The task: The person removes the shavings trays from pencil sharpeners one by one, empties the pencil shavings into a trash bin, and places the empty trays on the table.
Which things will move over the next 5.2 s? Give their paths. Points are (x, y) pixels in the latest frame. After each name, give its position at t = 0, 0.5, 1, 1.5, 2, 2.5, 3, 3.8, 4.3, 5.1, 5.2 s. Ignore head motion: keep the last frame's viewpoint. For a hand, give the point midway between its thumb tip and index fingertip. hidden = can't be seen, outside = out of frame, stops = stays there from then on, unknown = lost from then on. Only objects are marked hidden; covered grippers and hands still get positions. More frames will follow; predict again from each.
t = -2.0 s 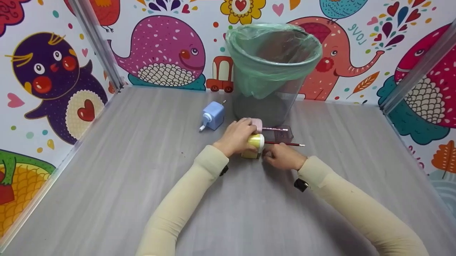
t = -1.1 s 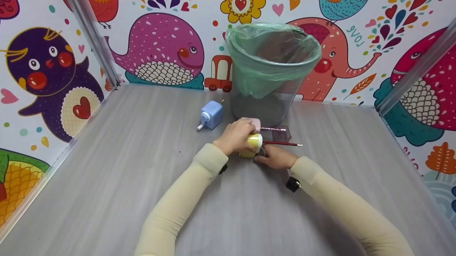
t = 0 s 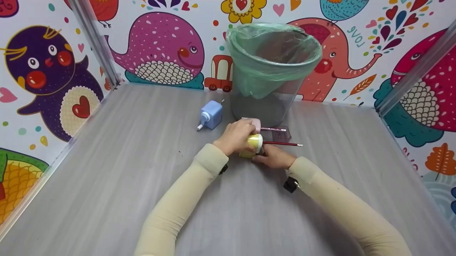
translucent yellow shavings tray: (259, 152) (259, 152) (260, 152) (260, 152) (260, 153) (260, 152) (264, 152) (264, 153) (266, 153) (270, 159) (271, 159)
right hand: (251, 157) (251, 157) (253, 157) (253, 158) (254, 157) (254, 157) (258, 152) (261, 153) (266, 155) (276, 161) (277, 160)

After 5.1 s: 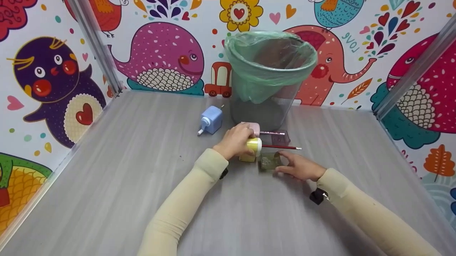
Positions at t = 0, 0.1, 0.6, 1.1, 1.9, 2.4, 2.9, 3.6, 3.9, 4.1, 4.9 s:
translucent yellow shavings tray: (269, 162) (270, 162) (276, 147) (297, 108) (304, 72) (305, 55) (299, 54) (294, 55) (292, 55) stops
right hand: (276, 164) (277, 164) (279, 153) (298, 115) (308, 78) (308, 58) (302, 53) (292, 53) (291, 53) (291, 52) (287, 61)

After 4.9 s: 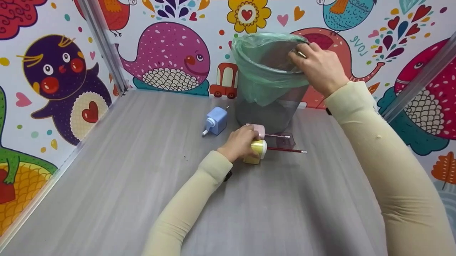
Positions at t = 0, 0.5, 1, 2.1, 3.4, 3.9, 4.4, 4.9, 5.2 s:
translucent yellow shavings tray: (297, 58) (297, 59) (297, 58) (307, 57) (284, 156) (288, 168) (286, 161) (284, 157) (283, 157)
right hand: (295, 64) (296, 65) (296, 66) (307, 57) (290, 162) (291, 178) (288, 172) (285, 167) (285, 167)

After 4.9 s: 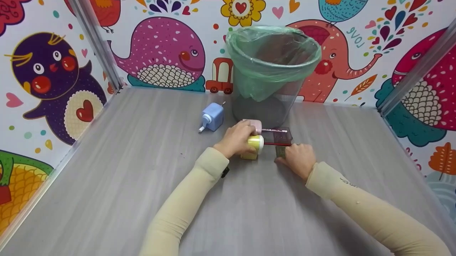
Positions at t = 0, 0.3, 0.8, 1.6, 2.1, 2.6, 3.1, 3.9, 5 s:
left hand: (256, 146) (256, 146) (256, 146) (257, 147) (255, 145) (256, 143) (254, 143) (222, 112) (216, 114)
right hand: (283, 161) (283, 162) (281, 158) (281, 164) (278, 163) (275, 167) (264, 150) (258, 140) (254, 142)

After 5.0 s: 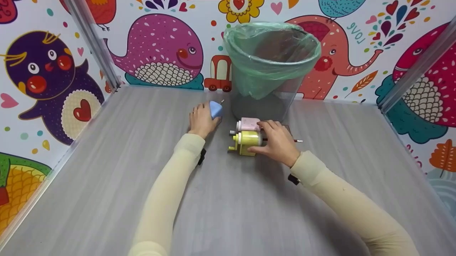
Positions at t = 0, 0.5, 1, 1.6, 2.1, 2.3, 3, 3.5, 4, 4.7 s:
blue sharpener with short pencil: (213, 112) (215, 113) (222, 114) (230, 114) (240, 116) (247, 120) (253, 134) (254, 148) (251, 154) (248, 157)
left hand: (214, 113) (216, 114) (223, 115) (233, 114) (244, 117) (249, 120) (257, 135) (258, 149) (254, 155) (252, 156)
right hand: (253, 140) (255, 141) (257, 140) (260, 138) (267, 139) (268, 141) (270, 156) (271, 171) (275, 174) (266, 167)

